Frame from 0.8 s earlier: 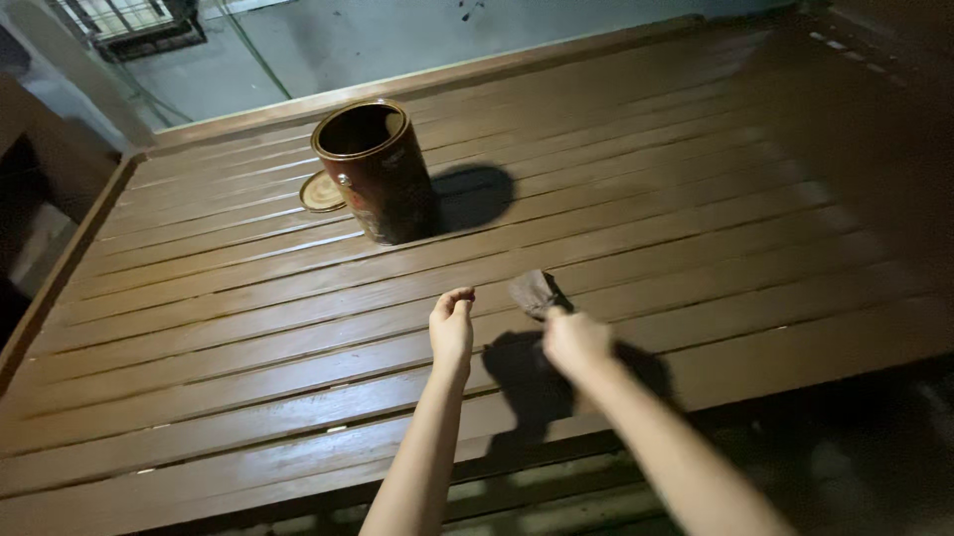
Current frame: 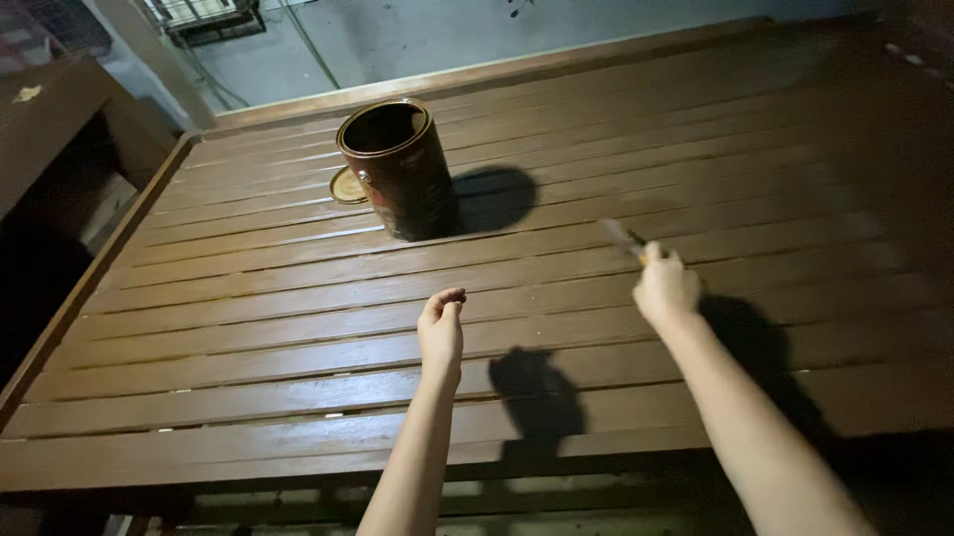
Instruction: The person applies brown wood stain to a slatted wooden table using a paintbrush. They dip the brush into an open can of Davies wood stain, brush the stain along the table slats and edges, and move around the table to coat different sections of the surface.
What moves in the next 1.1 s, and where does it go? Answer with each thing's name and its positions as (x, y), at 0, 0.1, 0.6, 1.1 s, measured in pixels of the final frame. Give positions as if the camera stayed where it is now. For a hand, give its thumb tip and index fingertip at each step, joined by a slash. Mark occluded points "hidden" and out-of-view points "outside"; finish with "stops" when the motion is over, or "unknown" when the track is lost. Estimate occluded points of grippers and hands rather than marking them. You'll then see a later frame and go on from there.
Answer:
paintbrush: (632, 244) (629, 256) (746, 259) (527, 290)
right hand: (638, 273)/(646, 263) (623, 273)/(630, 289) (736, 290)/(743, 268) (553, 302)/(547, 292)

